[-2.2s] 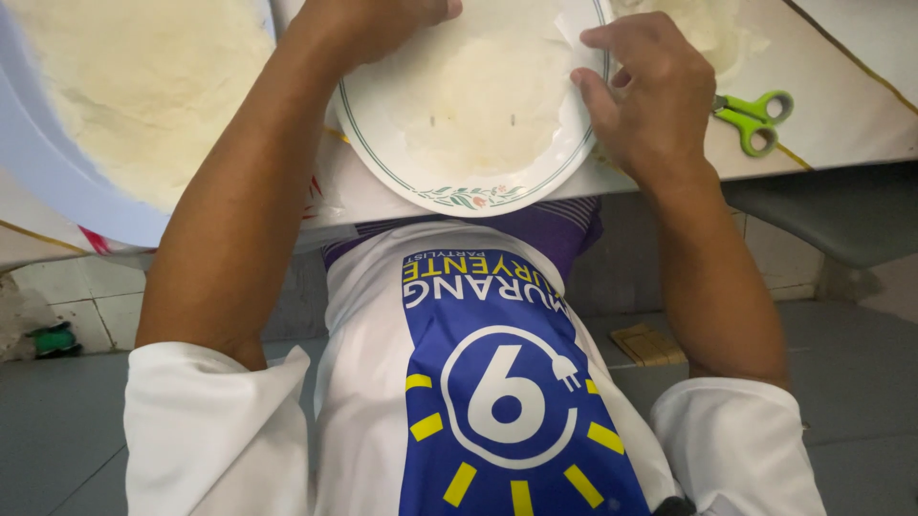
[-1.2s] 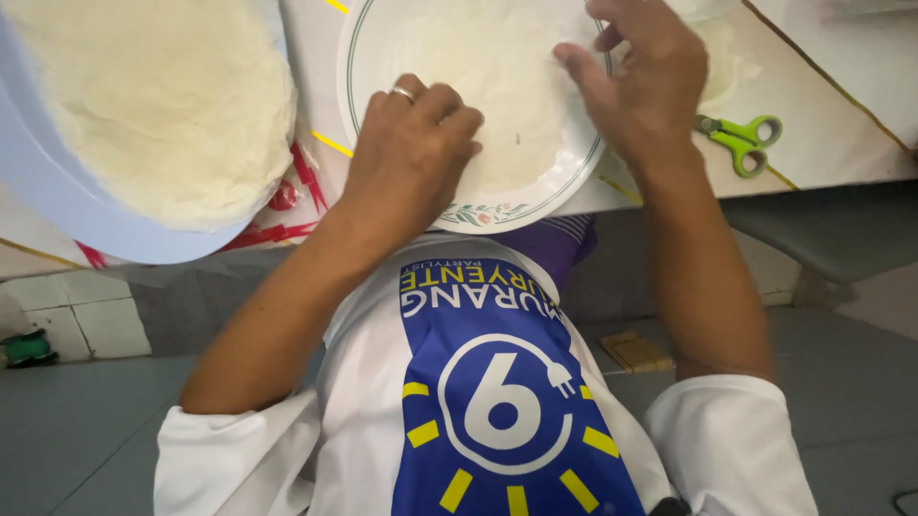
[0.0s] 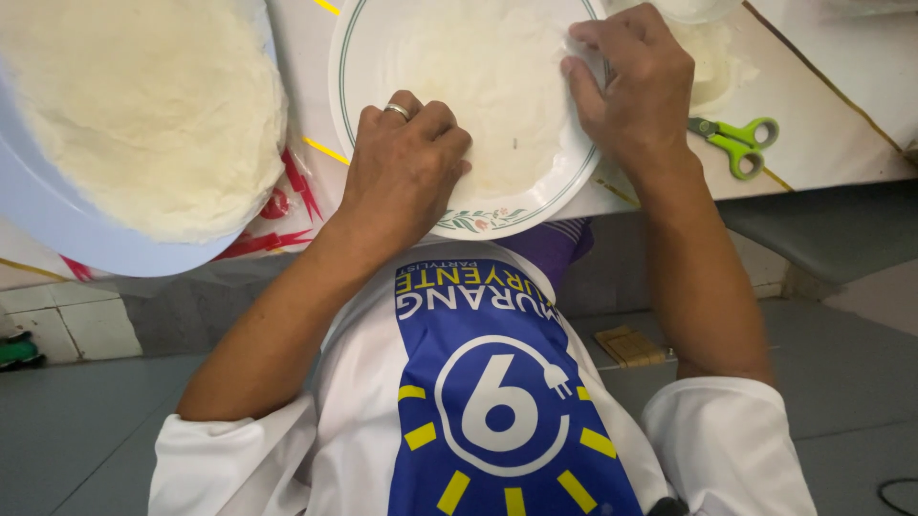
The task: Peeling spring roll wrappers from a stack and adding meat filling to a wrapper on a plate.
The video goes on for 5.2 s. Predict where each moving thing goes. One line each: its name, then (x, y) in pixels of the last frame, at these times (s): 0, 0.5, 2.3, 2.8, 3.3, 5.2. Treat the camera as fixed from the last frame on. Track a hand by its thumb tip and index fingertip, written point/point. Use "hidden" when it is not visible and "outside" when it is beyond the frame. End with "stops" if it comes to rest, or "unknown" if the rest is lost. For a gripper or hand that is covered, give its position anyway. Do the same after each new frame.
left hand: (463, 159)/(449, 155) (462, 161)/(448, 156) outside outside outside outside
right hand: (570, 58)/(579, 28) (559, 47)/(583, 19) outside unknown

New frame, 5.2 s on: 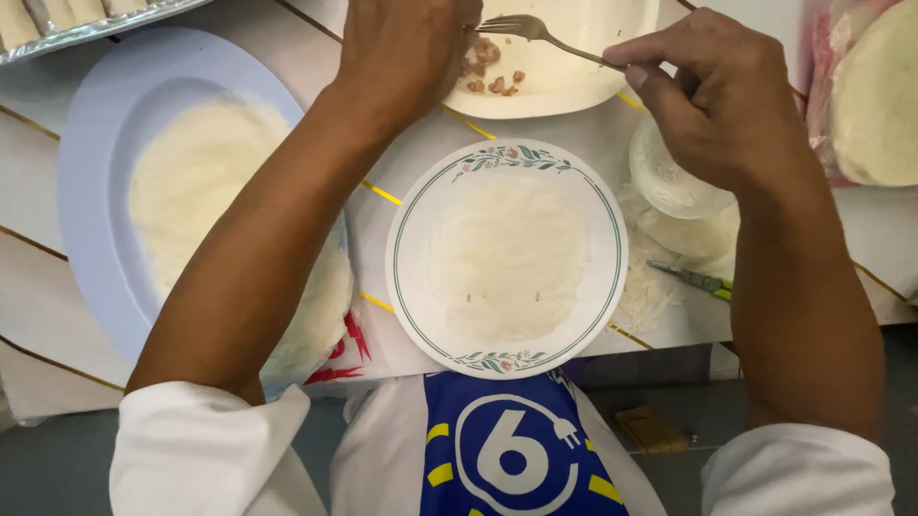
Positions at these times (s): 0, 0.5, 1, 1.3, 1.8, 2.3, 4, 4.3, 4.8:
gold metal fork: (562, 44) (577, 8) (599, 5) (613, 3) (613, 3) (613, 3) hidden hidden hidden
portion of minced meat filling: (483, 62) (483, 62) (483, 62) (449, 53) (458, 53) (471, 81) (490, 288) (475, 312) (474, 312)
left hand: (448, 29)/(444, 34) (438, 40)/(445, 15) (398, 61)/(388, 24) (395, 71)/(392, 32) (396, 67)/(394, 32) (394, 73)/(388, 34) (413, 235)/(369, 210) (426, 308)/(425, 279) (462, 319)/(454, 313)
right hand: (633, 68)/(611, 55) (616, 14)/(612, 11) (533, 23)/(531, 12) (456, 25)/(455, 24) (422, 55)/(418, 52) (440, 60)/(476, 92) (497, 291)/(482, 282) (478, 313)/(466, 303) (477, 320)/(474, 305)

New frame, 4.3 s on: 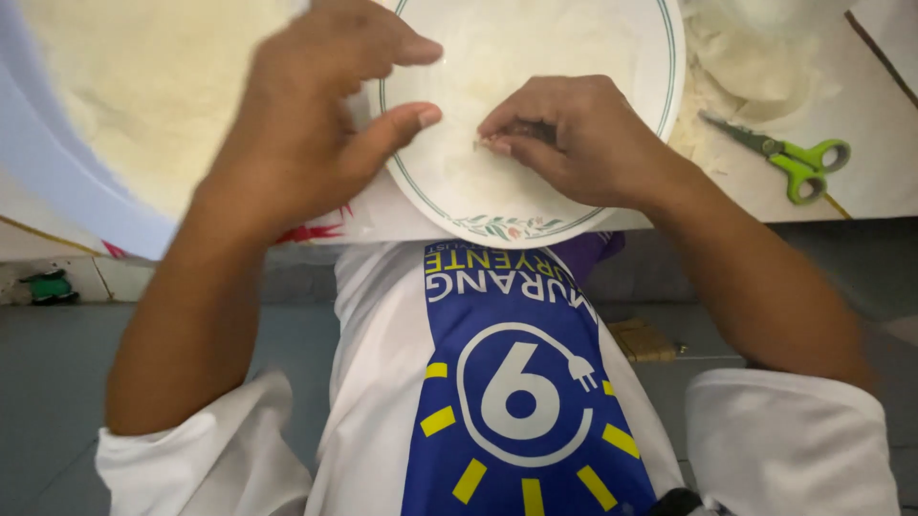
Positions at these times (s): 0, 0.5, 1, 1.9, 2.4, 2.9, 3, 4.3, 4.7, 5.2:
portion of minced meat filling: (492, 143) (488, 154) (511, 164) (505, 167) (513, 165) (524, 163) (525, 164) (502, 165) (502, 165) (502, 157)
left hand: (433, 108)/(434, 54) (473, 162)/(465, 149) (492, 151)/(477, 152) (505, 156)/(484, 151) (503, 174)/(496, 149) (507, 176)/(507, 147) (512, 178)/(509, 153) (485, 182)/(480, 143) (472, 182)/(466, 143) (498, 142)/(479, 139)
right hand: (496, 145)/(481, 131) (491, 165)/(490, 141) (508, 176)/(506, 153) (513, 169)/(511, 160) (528, 183)/(529, 146) (539, 185)/(537, 140) (541, 181)/(538, 138) unknown

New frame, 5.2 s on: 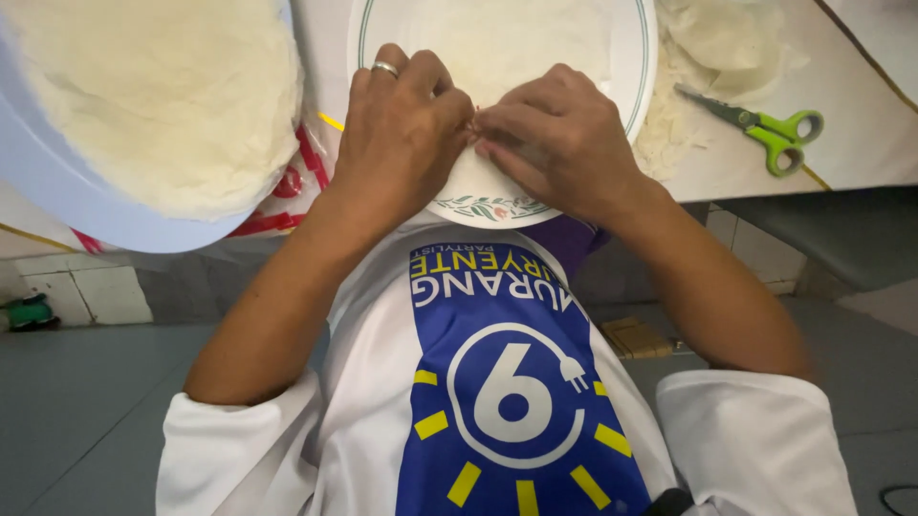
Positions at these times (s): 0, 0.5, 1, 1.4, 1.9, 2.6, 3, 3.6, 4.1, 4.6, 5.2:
portion of minced meat filling: (478, 130) (463, 126) (462, 127) (459, 130) (473, 129) (485, 133) (485, 132) (513, 131) stops
left hand: (473, 121)/(454, 119) (448, 142)/(452, 115) (454, 134)/(441, 119) (447, 131)/(435, 123) (468, 140)/(462, 119) (476, 127)/(470, 126) (475, 130)/(468, 125) (511, 127)/(494, 127) (517, 129)/(498, 128) (507, 132)/(494, 129) (509, 132)/(496, 130)
right hand: (482, 138)/(485, 126) (470, 130)/(465, 124) (459, 139)/(468, 113) (464, 138)/(470, 118) (493, 143)/(490, 119) (489, 147)/(498, 121) (490, 146)/(501, 120) (522, 136)/(529, 127) (529, 128)/(530, 123) (521, 132)/(524, 124) (513, 132)/(522, 124)

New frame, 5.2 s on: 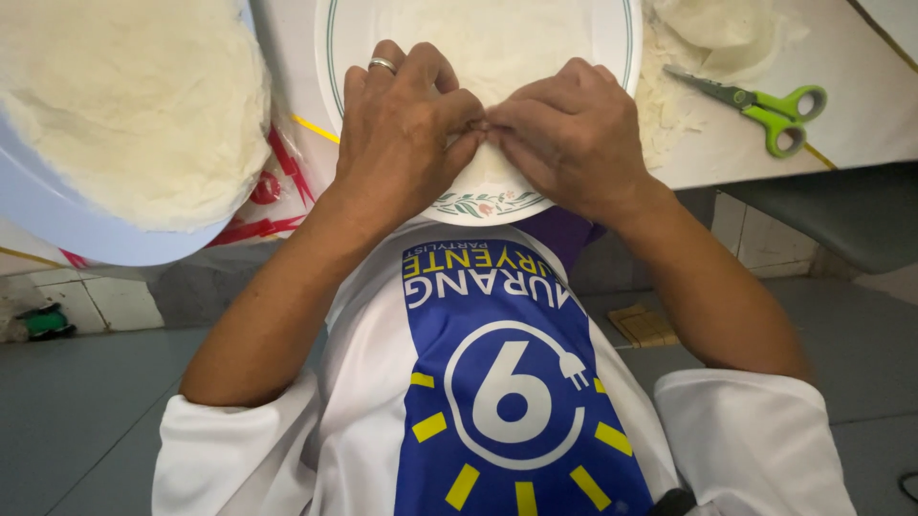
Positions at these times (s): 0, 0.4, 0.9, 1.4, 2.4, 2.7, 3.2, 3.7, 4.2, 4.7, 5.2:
portion of minced meat filling: (483, 126) (481, 125) (483, 126) (480, 125) (485, 126) (492, 125) (504, 125) stops
left hand: (483, 125)/(470, 124) (484, 127)/(470, 123) (482, 129)/(470, 125) (477, 131)/(470, 103) (486, 124)/(472, 124) (481, 137)/(471, 121) (507, 123)/(484, 124) (504, 127)/(482, 125) (506, 120)/(491, 119) (503, 124)/(489, 122) (505, 128)/(489, 122)
right hand: (488, 125)/(495, 117) (491, 128)/(490, 120) (488, 131)/(497, 122) (490, 136)/(498, 110) (490, 132)/(497, 113) (504, 143)/(512, 98) (509, 131)/(519, 106) (510, 140)/(519, 103) (519, 123)/(518, 89) (510, 125)/(513, 119) (515, 130)/(521, 112)

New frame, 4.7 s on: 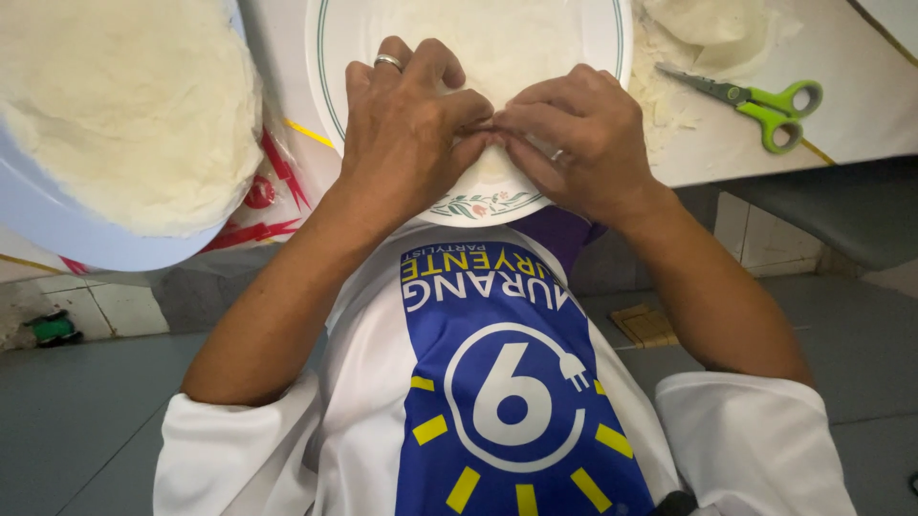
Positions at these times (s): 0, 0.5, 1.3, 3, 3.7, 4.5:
portion of minced meat filling: (489, 125) (493, 125) (491, 125) (500, 122) (480, 125) (448, 114)
left hand: (493, 125)/(480, 122) (496, 128)/(479, 123) (499, 130)/(483, 123) (501, 128)/(486, 124) (475, 147)/(481, 115) (426, 141)/(414, 93)
right hand: (500, 125)/(503, 119) (505, 130)/(511, 112) (508, 125)/(516, 117) (545, 115)/(524, 104) (539, 26)/(539, 20) (487, 62)/(480, 34)

